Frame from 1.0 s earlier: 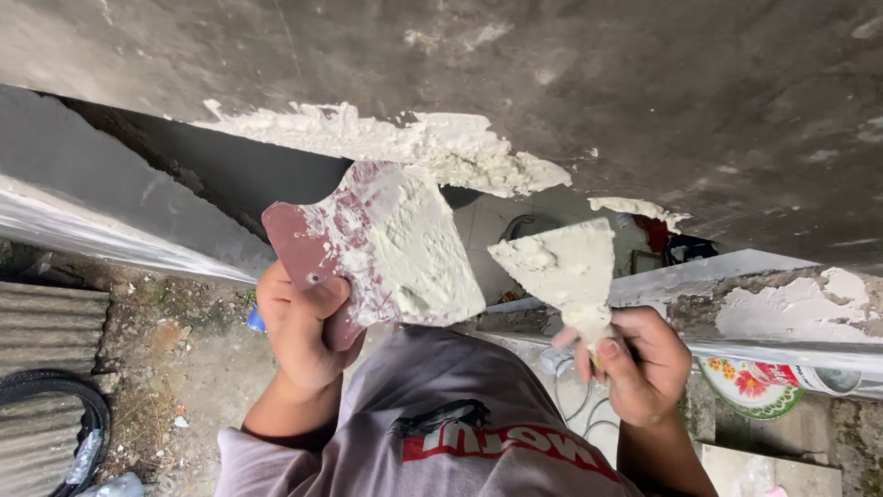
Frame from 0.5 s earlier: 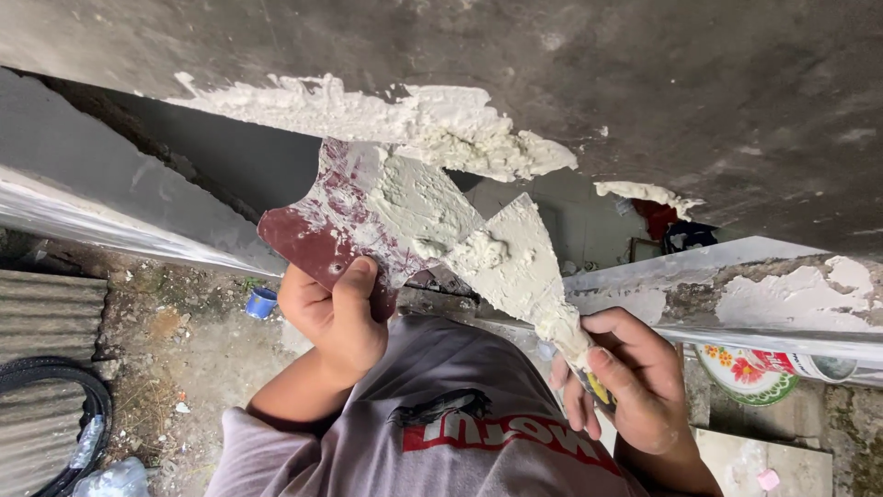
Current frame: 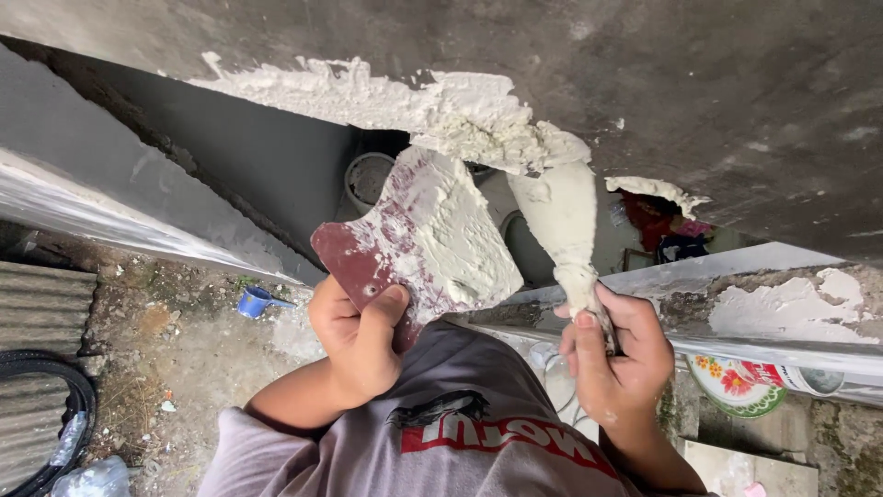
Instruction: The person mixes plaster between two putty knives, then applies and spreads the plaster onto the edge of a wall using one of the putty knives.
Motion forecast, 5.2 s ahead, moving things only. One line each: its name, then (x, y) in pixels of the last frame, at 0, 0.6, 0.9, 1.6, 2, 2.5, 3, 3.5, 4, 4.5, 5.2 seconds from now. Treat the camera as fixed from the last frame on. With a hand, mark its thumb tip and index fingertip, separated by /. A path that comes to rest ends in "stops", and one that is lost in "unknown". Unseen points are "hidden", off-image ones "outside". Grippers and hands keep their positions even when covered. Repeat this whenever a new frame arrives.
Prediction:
wide maroon plastic scraper: (419, 243) (414, 234) (396, 223) (444, 254) (437, 253) (467, 271) (467, 274) stops
metal putty knife with yellow-black handle: (566, 237) (576, 248) (557, 273) (545, 237) (583, 284) (675, 296) (673, 286) (665, 285) (675, 286) (679, 278) (654, 241)
left hand: (393, 289)/(396, 295) (395, 270)/(401, 280) (383, 270)/(390, 273) (419, 295)/(419, 306) (408, 292)/(415, 302) (420, 298)/(429, 298) (417, 299)/(429, 299) (419, 303)/(431, 300) (423, 301)/(433, 300) (422, 299)/(438, 292) (417, 299)/(435, 293)
right hand: (583, 318)/(591, 292) (623, 336)/(623, 312) (631, 334)/(605, 324) (606, 282)/(581, 282) (602, 332)/(600, 300) (663, 299)/(696, 336) (659, 307)/(681, 324) (649, 286)/(668, 314) (655, 285)/(670, 310) (651, 285)/(673, 310) (653, 271)/(651, 287)

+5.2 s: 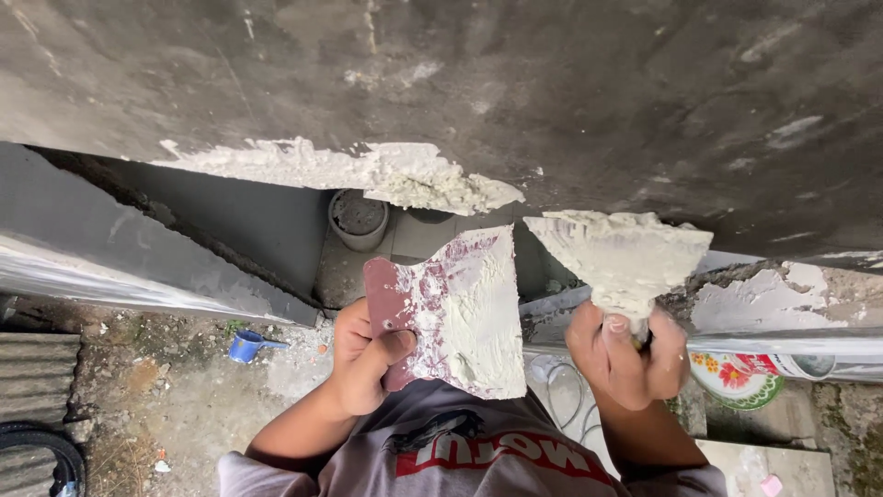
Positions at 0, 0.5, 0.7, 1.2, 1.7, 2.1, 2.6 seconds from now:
wide maroon plastic scraper: (450, 312) (441, 311) (438, 308) (426, 304) (410, 303) (403, 317) (340, 287)
metal putty knife with yellow-black handle: (621, 265) (613, 269) (615, 269) (617, 257) (545, 306) (502, 326) (534, 294)
left hand: (402, 336)/(420, 328) (393, 337)/(410, 323) (390, 335)/(406, 323) (376, 336)/(400, 313) (358, 334)/(385, 305) (349, 343)/(376, 310) (312, 331)/(319, 319)
right hand: (625, 293)/(620, 311) (619, 290)/(607, 311) (622, 284)/(610, 308) (608, 283)/(599, 302) (544, 342)/(553, 319) (529, 355)/(545, 333) (555, 356)/(532, 345)

